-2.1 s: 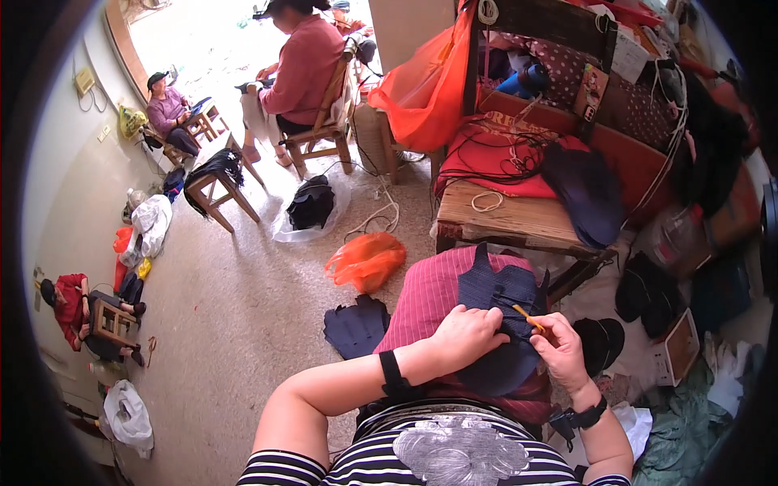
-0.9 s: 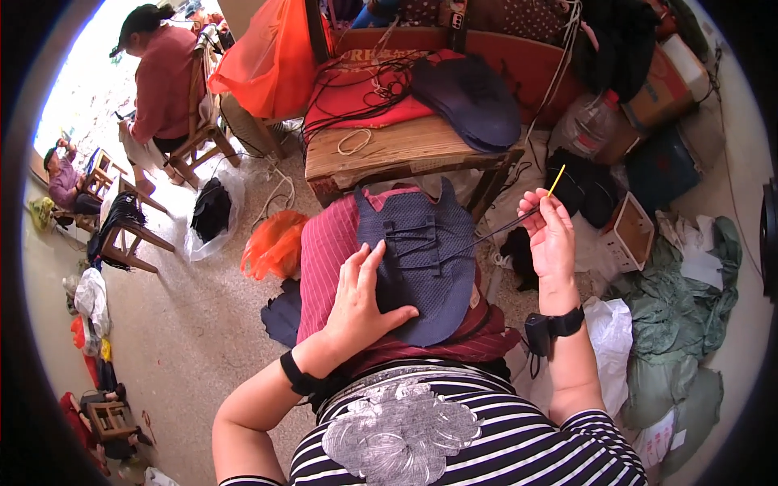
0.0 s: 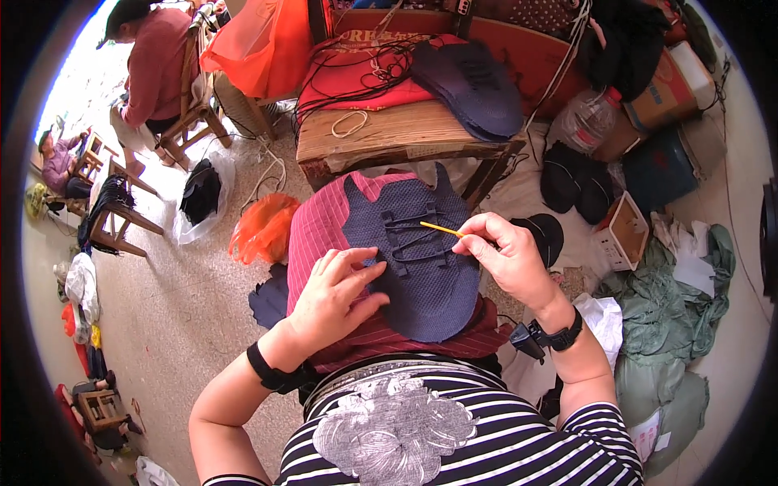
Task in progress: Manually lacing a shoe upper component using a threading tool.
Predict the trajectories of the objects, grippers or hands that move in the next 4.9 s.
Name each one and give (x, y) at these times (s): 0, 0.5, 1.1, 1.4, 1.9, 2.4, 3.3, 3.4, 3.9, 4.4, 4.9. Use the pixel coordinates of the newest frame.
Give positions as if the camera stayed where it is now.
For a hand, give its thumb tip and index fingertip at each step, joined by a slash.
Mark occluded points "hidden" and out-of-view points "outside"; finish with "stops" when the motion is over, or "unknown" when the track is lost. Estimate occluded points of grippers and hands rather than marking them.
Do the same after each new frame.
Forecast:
navy mesh shoe upper: (417, 253) (416, 269) (407, 253) (408, 255) (409, 253) (405, 257) (405, 258) (403, 257) (400, 257) (410, 258) (414, 255)
yellow threading needle: (441, 228) (389, 239) (376, 256) (343, 251) (313, 241) (279, 231) (381, 271) (381, 271) (386, 271) (415, 256) (411, 259)
left hand: (377, 298)/(383, 262) (387, 243)/(402, 234) (363, 276)/(373, 263) (348, 273)/(348, 266) (309, 260)/(311, 244) (286, 252)/(286, 238) (359, 283)/(364, 274) (360, 284)/(365, 275) (371, 285)/(373, 277) (392, 270)/(385, 265) (395, 286)/(379, 252)
right hand: (467, 238)/(460, 235) (414, 258)/(411, 247) (441, 276)/(444, 271) (442, 276)/(443, 270) (441, 262)/(436, 255) (439, 282)/(437, 279) (417, 260)/(425, 250) (417, 263)/(425, 252) (415, 277)/(418, 256) (425, 258)/(427, 248) (432, 254)/(448, 250)

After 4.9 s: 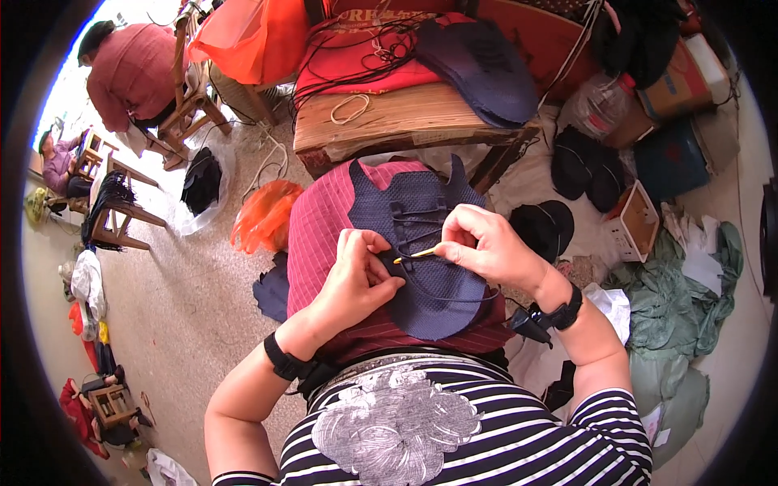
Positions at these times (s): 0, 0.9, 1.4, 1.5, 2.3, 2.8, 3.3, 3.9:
navy mesh shoe upper: (421, 249) (417, 249) (421, 247) (421, 247) (410, 246) (414, 246) (411, 245) (407, 241)
yellow threading needle: (417, 255) (458, 227) (494, 196) (543, 177) (522, 179) (508, 174) (460, 240) (431, 240)
dark shoelace: (419, 243) (417, 240) (425, 238) (425, 234) (411, 236) (413, 236) (411, 229) (411, 226)
left hand: (400, 281)/(383, 246) (406, 271)/(375, 234) (403, 266)/(363, 218) (399, 265)/(361, 218) (364, 269)/(344, 223) (379, 302)/(388, 259) (408, 313)/(423, 258) (410, 312)/(429, 264)
right hand: (439, 250)/(457, 246) (442, 232)/(437, 230) (465, 213)/(461, 213) (507, 184)/(499, 182) (501, 192)/(480, 190) (502, 197)/(486, 191) (488, 249)/(486, 245) (457, 241)/(454, 235)

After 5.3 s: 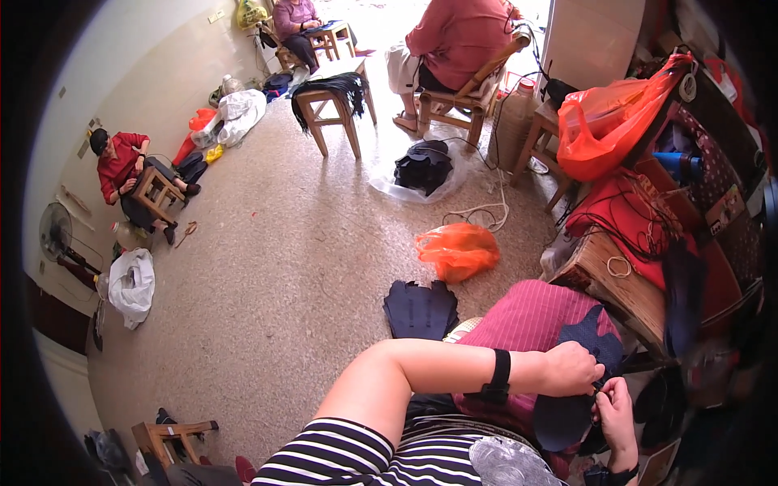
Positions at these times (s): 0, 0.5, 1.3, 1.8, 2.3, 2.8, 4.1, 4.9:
yellow threading needle: hidden (576, 382) (548, 366) (570, 359) (548, 337) (563, 347) (551, 360) (558, 366)
dark shoelace: hidden (593, 371) (581, 376) (585, 378) (582, 377) (579, 376) (574, 376) (578, 383)
left hand: (585, 391)/(582, 375) (561, 388)/(553, 378) (534, 371)/(530, 366) (566, 350)/(559, 359) (555, 347)/(551, 347) (546, 355)/(550, 350) (531, 369)/(532, 364) (540, 368)/(541, 363)
right hand: (600, 395)/(604, 391) (598, 392)/(602, 390) (589, 389)/(590, 388) (582, 398)/(589, 390) (584, 395)/(590, 389) (584, 396)/(591, 390) (625, 380)/(627, 374) (582, 390)/(600, 373)

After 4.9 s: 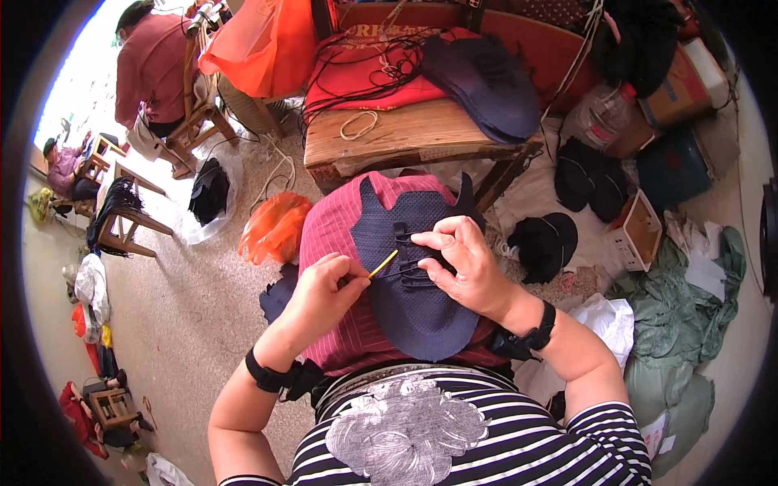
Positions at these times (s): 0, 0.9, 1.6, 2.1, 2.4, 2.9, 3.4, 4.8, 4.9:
yellow threading needle: (382, 265) (392, 252) (416, 244) (425, 247) (428, 244) (445, 234) (441, 237) (464, 231) (462, 235)
left hand: (363, 282)/(360, 277) (372, 264)/(372, 258) (388, 243)/(388, 241) (401, 263)/(392, 242) (407, 265)/(389, 246) (393, 257)/(381, 238) (379, 249)/(364, 218) (385, 254)/(371, 225) (384, 254)/(372, 225)
right hand: (425, 266)/(419, 240) (424, 265)/(418, 239) (437, 239)/(439, 233) (427, 244)/(448, 247) (436, 237)/(455, 255) (444, 224)/(441, 225) (452, 241)/(451, 236) (436, 238)/(435, 231) (441, 238)/(440, 231)

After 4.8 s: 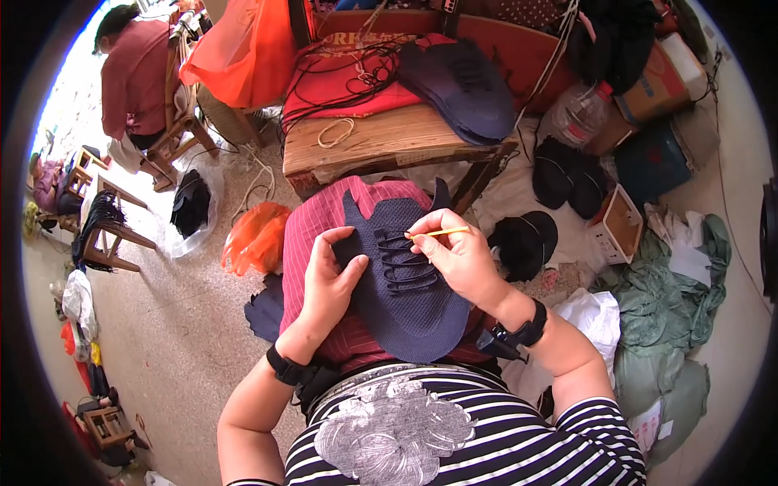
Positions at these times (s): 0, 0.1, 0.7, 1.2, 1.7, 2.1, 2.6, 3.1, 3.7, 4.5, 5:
yellow threading needle: (442, 232) (441, 236) (456, 235) (464, 237) (446, 211) (440, 215) (424, 213) (432, 215) (427, 215) (424, 219) (436, 228)
dark shoelace: (405, 264) (405, 263) (406, 263) (407, 263) (403, 263) (411, 243) (414, 245) (406, 242) (403, 261) (405, 255) (424, 250)
left hand: (366, 259)/(351, 231) (365, 258)/(352, 231) (365, 258)/(353, 230) (361, 259)/(349, 232) (344, 263)/(331, 233) (400, 256)/(401, 232) (407, 249)/(407, 240) (390, 252)/(387, 242) (363, 294)/(374, 271) (364, 275)/(376, 254) (394, 279)/(411, 244)
right hand: (415, 240)/(413, 233) (420, 239)/(419, 233) (440, 235)/(438, 232) (443, 236)/(440, 226) (439, 236)/(437, 225) (437, 225)/(425, 231) (424, 227)/(413, 231) (425, 231)/(415, 226) (432, 231)/(423, 224) (440, 233)/(434, 219) (456, 243)/(453, 232)

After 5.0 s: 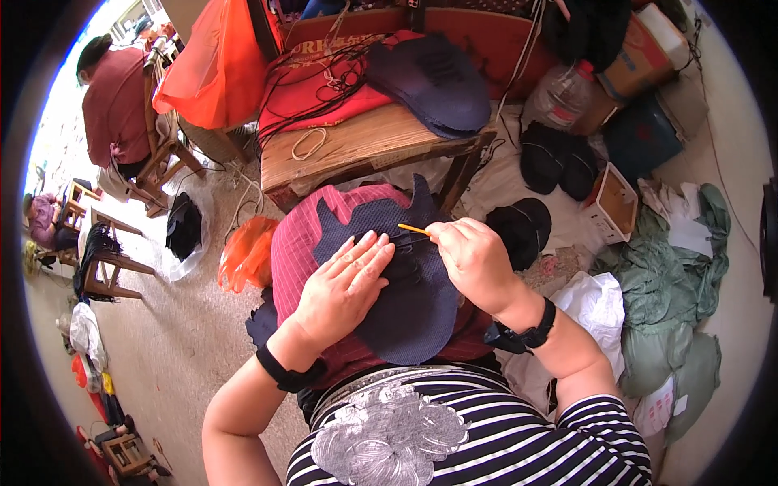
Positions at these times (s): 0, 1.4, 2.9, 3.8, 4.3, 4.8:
yellow threading needle: (416, 230) (383, 240) (389, 247) (371, 267) (386, 250) (357, 279)
dark shoelace: (406, 253) (401, 259) (397, 256) (388, 273) (388, 269) (384, 267)
left hand: (380, 284)/(392, 248) (375, 293)/(391, 257) (388, 263)/(357, 266) (369, 282)/(340, 292) (391, 264)/(356, 269) (356, 286)/(341, 303)
right hand: (438, 243)/(433, 231) (415, 237)/(411, 228) (396, 230)/(403, 237) (390, 240)/(399, 242) (392, 236)/(401, 235) (402, 230)/(408, 230)

